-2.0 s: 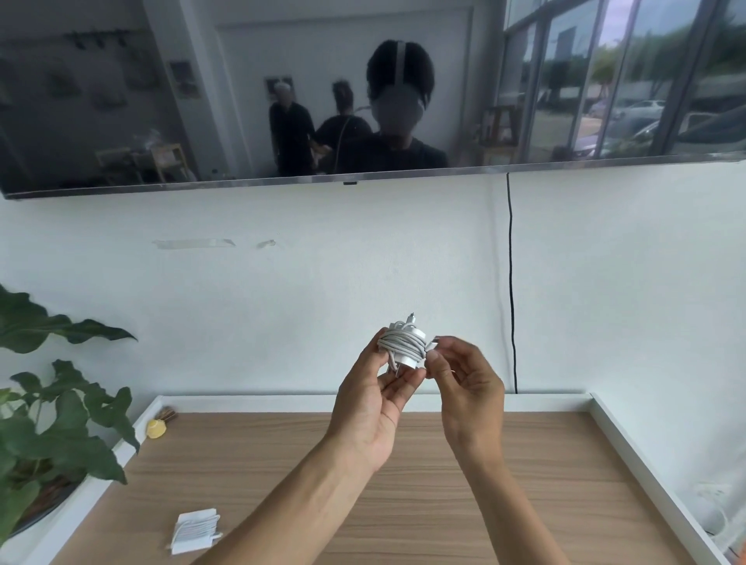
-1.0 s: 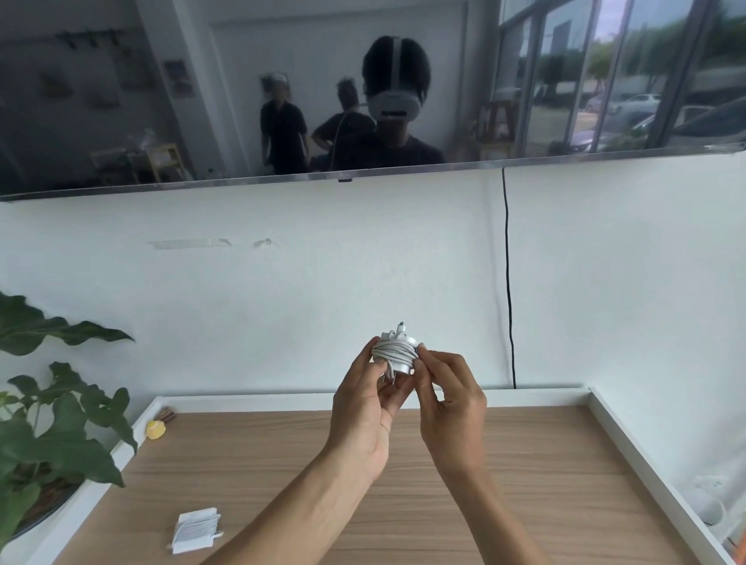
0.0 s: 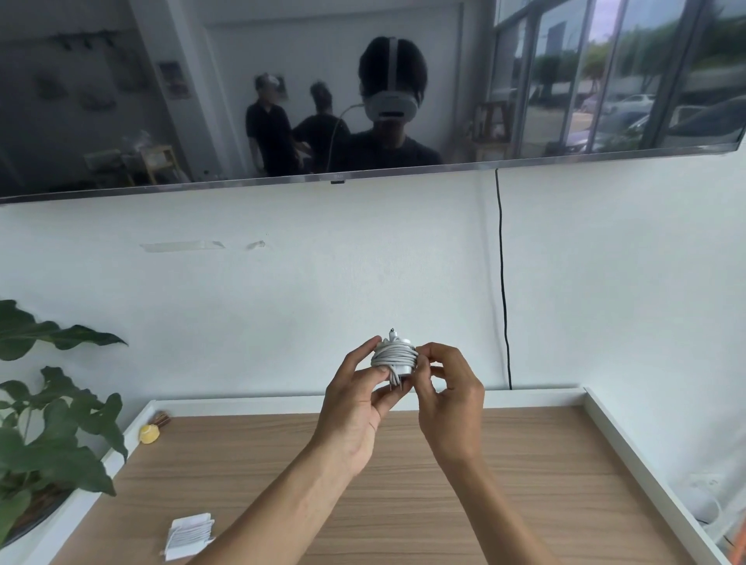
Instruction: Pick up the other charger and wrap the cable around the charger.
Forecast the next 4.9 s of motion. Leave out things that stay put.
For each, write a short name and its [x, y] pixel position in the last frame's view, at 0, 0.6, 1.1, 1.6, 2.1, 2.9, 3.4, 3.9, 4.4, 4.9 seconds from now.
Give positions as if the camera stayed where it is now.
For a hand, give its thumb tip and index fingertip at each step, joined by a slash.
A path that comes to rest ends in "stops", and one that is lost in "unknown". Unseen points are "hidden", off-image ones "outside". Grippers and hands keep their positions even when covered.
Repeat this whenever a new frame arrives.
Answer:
left hand: [388, 372]/[388, 338] [390, 360]/[394, 328] [402, 369]/[405, 336] [401, 374]/[403, 341] [406, 368]/[409, 337] [394, 371]/[393, 341] [390, 372]/[389, 339] [394, 370]/[394, 339] [388, 370]/[392, 339] [406, 365]/[408, 336]
right hand: [421, 356]/[415, 357] [425, 346]/[415, 339] [437, 350]/[423, 351] [432, 354]/[424, 345] [439, 350]/[425, 352] [422, 364]/[419, 351] [419, 361]/[415, 353] [425, 354]/[419, 347] [419, 355]/[410, 352] [437, 348]/[425, 352]

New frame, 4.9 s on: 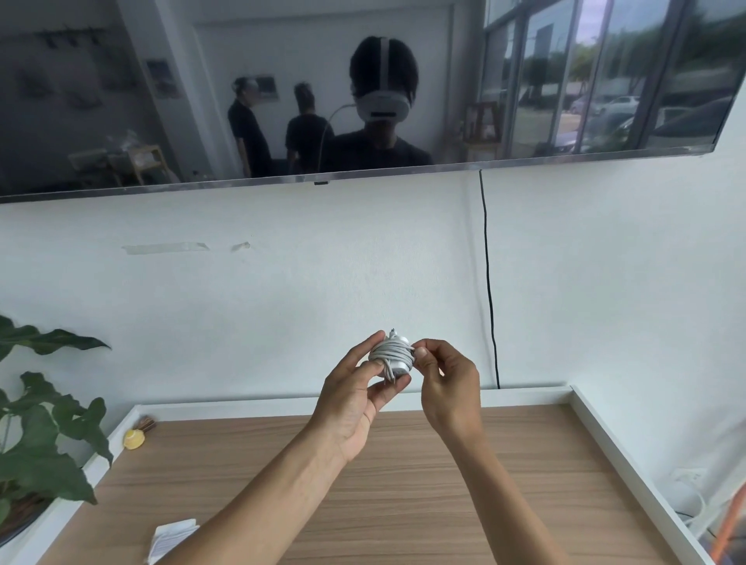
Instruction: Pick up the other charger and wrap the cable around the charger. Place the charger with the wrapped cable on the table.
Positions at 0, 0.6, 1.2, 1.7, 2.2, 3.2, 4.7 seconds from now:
round white charger with wrapped cable: [392, 355] [391, 364] [392, 361] [376, 376] [279, 421] [218, 530] [224, 537]
left hand: [389, 367]/[391, 337] [385, 377]/[390, 345] [384, 372]/[390, 342] [371, 400]/[375, 361] [272, 449]/[267, 407] [205, 552]/[206, 520] outside
right hand: [420, 350]/[408, 354] [417, 359]/[412, 350] [418, 355]/[416, 350] [376, 395]/[383, 360] [286, 442]/[284, 406] [221, 540]/[219, 513] outside

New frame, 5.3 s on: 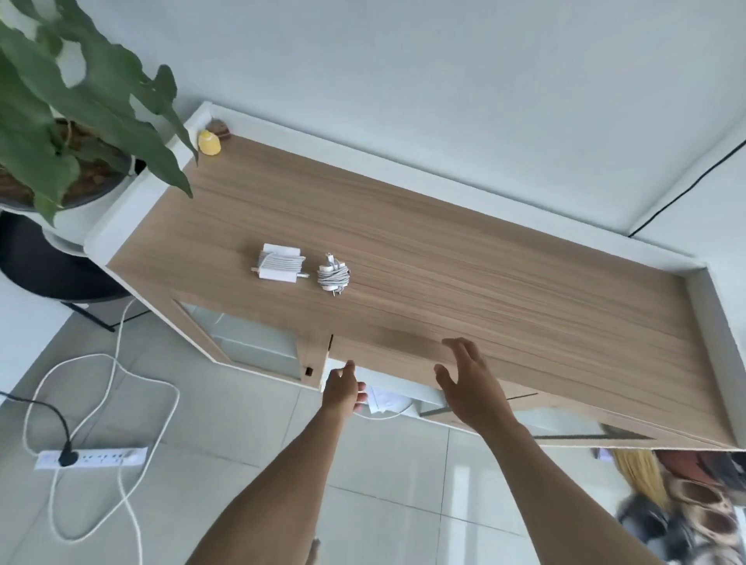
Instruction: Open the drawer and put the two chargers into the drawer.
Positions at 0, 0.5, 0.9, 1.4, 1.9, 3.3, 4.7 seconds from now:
round white charger with wrapped cable: [333, 275] [333, 275] [333, 275] [333, 275] [333, 275] [333, 275] [354, 279]
white drawer with wooden front: [420, 372] [417, 371] [420, 378] [418, 391] [416, 416] [409, 448] [409, 448]
left hand: [348, 363]/[355, 374] [332, 346]/[355, 356] [327, 360]/[354, 370] [390, 411]/[393, 428] [373, 418]/[390, 410] [352, 393]/[353, 394] [289, 293]/[289, 258]
right hand: [440, 366]/[443, 339] [423, 367]/[426, 343] [423, 392]/[429, 371] [435, 406]/[436, 390] [437, 442]/[430, 432] [429, 417]/[410, 419] [340, 291]/[361, 270]

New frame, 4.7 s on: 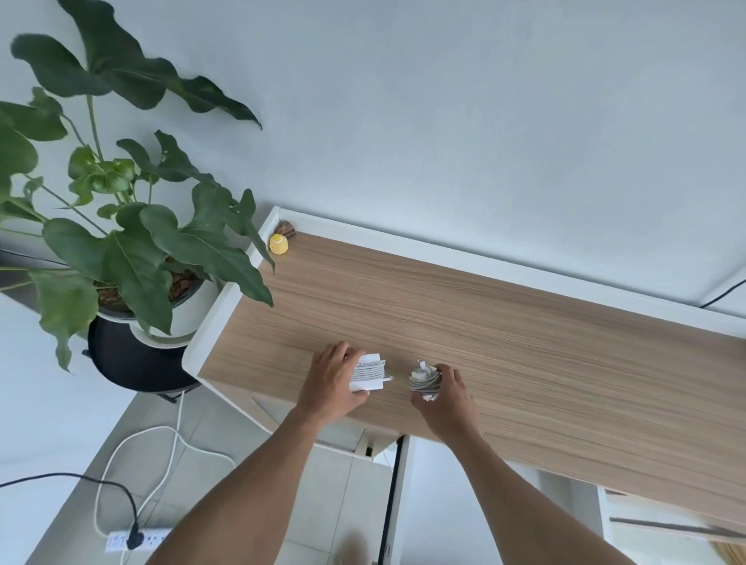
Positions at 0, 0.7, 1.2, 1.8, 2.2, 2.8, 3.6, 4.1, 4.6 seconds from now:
round white charger with wrapped cable: [425, 380] [568, 525] [525, 524] [517, 525] [517, 525] [517, 525] [517, 525] hidden hidden
rectangular white charger with wrapped cable: [365, 372] [498, 503] [477, 515] [482, 519] [482, 519] [482, 519] [482, 519] hidden hidden
white drawer with wooden front: [490, 524] [490, 524] [490, 524] [490, 524] [490, 524] [491, 552] [487, 496] [491, 461] [485, 458]
left hand: [364, 398]/[361, 361] [511, 529]/[486, 479] [483, 538]/[469, 498] [489, 537]/[462, 490] [511, 539]/[507, 540] outside [434, 472]/[408, 491] [460, 413]/[421, 439] [450, 418]/[424, 435]
right hand: [414, 395]/[431, 370] [550, 546]/[573, 514] [522, 546]/[531, 514] [530, 562]/[541, 513] [566, 564]/[562, 562] outside [571, 505]/[558, 523] [566, 453]/[562, 474] [562, 461]/[559, 470]

